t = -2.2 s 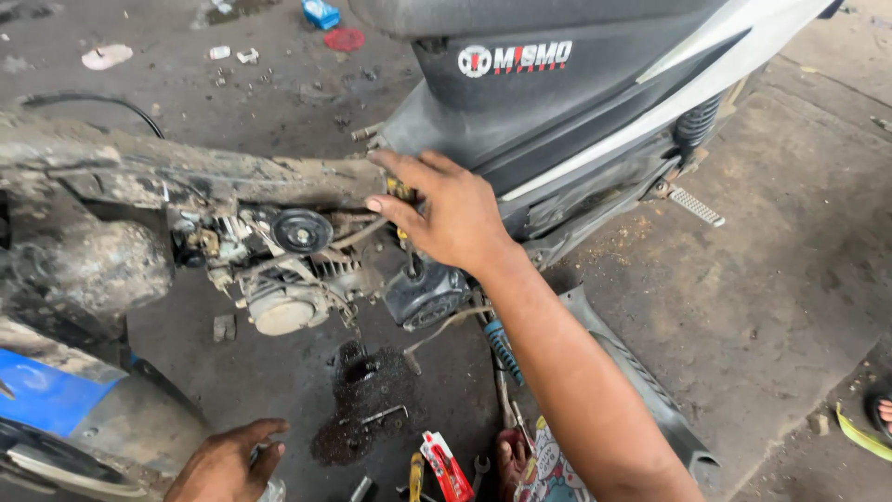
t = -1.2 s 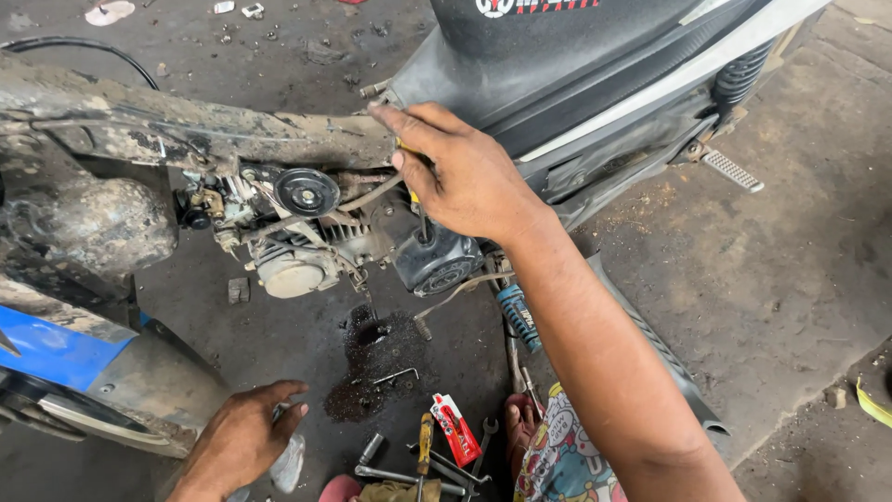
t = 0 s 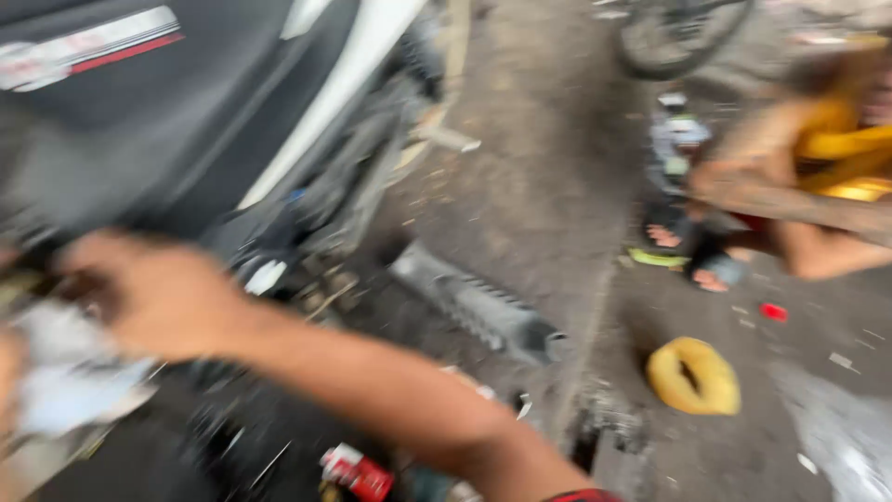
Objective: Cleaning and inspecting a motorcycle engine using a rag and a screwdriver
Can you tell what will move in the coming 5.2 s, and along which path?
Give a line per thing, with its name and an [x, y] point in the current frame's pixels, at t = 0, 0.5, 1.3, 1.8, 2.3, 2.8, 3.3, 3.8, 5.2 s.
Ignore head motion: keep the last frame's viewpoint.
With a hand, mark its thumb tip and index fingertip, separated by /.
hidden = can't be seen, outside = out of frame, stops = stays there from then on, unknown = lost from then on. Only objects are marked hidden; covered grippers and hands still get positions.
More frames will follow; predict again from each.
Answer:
yellow-handled screwdriver: hidden [24, 361] [47, 318] [38, 314] [31, 317] [214, 461] outside outside outside
dirty grey-white rag: [73, 370] [192, 241] [273, 235] [339, 217] [339, 211] [329, 289] [327, 368] outside outside
left hand: outside/[5, 251] outside outside/[26, 259] outside/[22, 280] outside/[31, 280] outside/[37, 377] outside outside outside
right hand: [70, 307]/[75, 289] [225, 238]/[219, 228] [291, 228]/[304, 215] [346, 218]/[343, 201] [355, 214]/[354, 198] [297, 262]/[331, 262] [310, 349]/[327, 329] outside outside

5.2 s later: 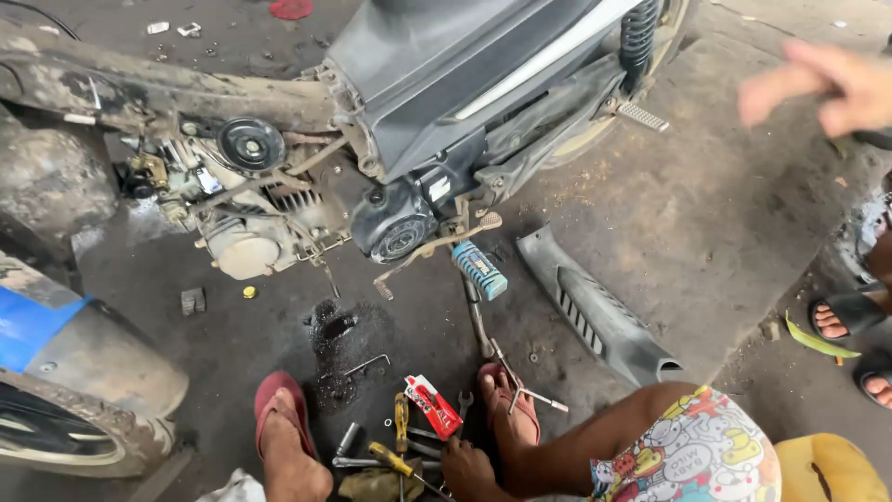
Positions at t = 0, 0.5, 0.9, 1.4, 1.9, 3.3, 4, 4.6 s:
dirty grey-white rag: [234, 489] outside outside outside outside [204, 497] outside outside
right hand: [467, 467]/[464, 456] outside/[871, 257] unknown

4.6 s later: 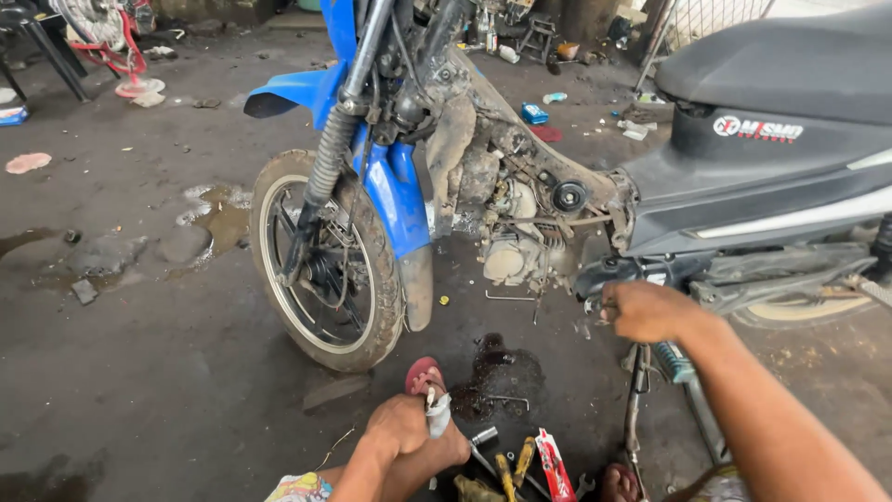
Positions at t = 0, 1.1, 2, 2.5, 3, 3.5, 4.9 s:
dirty grey-white rag: [438, 413] [509, 333] [491, 309] [549, 345] [564, 333] [531, 364] [606, 373]
left hand: [433, 422]/[430, 425] [513, 342]/[500, 334] [493, 270]/[471, 299] [570, 313]/[556, 348] [553, 260]/[543, 288] [541, 410]/[524, 389] [446, 371]/[451, 348]
right hand: [621, 322]/[604, 314] [577, 407]/[584, 402] [574, 445]/[575, 438] [523, 369]/[547, 303] [570, 353]/[572, 329] [527, 394]/[510, 332] [609, 386]/[607, 372]

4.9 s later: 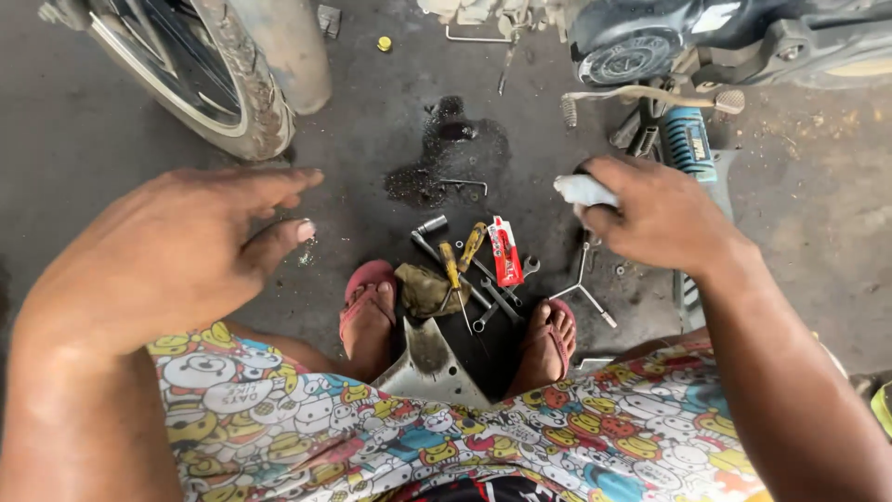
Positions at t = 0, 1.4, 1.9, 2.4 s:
left hand: [296, 234]/[314, 181] [227, 401]/[238, 410] [112, 356]/[175, 265] [408, 255]/[390, 263]

